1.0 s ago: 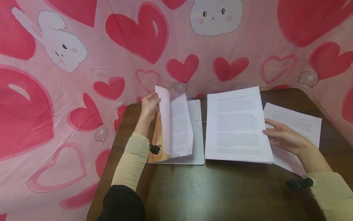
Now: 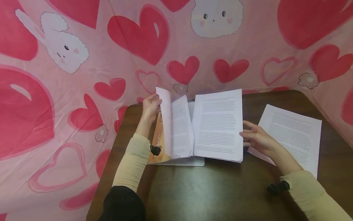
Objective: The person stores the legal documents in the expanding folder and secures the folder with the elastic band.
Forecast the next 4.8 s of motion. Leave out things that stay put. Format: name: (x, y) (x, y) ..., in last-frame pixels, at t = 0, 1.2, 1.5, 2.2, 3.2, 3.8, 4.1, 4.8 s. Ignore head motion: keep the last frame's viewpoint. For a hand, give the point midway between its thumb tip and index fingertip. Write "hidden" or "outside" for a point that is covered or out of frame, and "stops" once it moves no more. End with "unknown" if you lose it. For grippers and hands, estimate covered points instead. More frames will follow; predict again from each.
stack of printed documents: (218, 126) (204, 127) (205, 127) (199, 126) (192, 128) (189, 130) (188, 130) (186, 132)
right hand: (238, 127) (223, 127) (223, 127) (215, 125) (201, 127) (195, 129) (193, 130) (190, 133)

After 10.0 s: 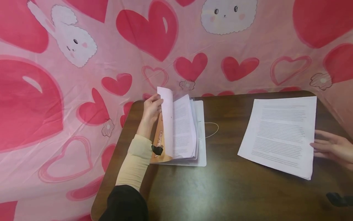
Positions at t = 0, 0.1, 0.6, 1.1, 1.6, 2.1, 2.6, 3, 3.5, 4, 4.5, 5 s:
orange expanding folder with elastic band: (176, 133) (176, 132) (176, 132) (176, 132) (176, 133) (176, 132) (177, 133) (178, 133) (181, 133) stops
stack of printed documents: hidden hidden hidden (234, 128) (222, 131) (219, 132) (213, 132) (209, 130) (205, 129) (203, 130) (200, 131) (199, 131)
left hand: (160, 96) (160, 96) (159, 96) (158, 96) (158, 96) (157, 96) (159, 97) (161, 97) (165, 97) (167, 98) stops

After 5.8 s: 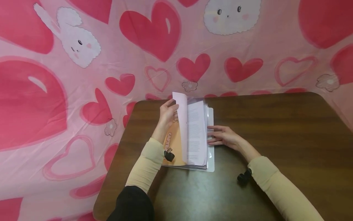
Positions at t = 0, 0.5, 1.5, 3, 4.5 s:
left hand: (176, 102) (181, 104) (186, 107) (198, 117) unknown
right hand: (210, 131) (214, 132) (225, 132) stops

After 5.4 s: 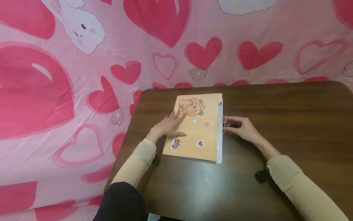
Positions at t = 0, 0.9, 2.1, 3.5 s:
right hand: (225, 124) (223, 117) (211, 125) (201, 126)

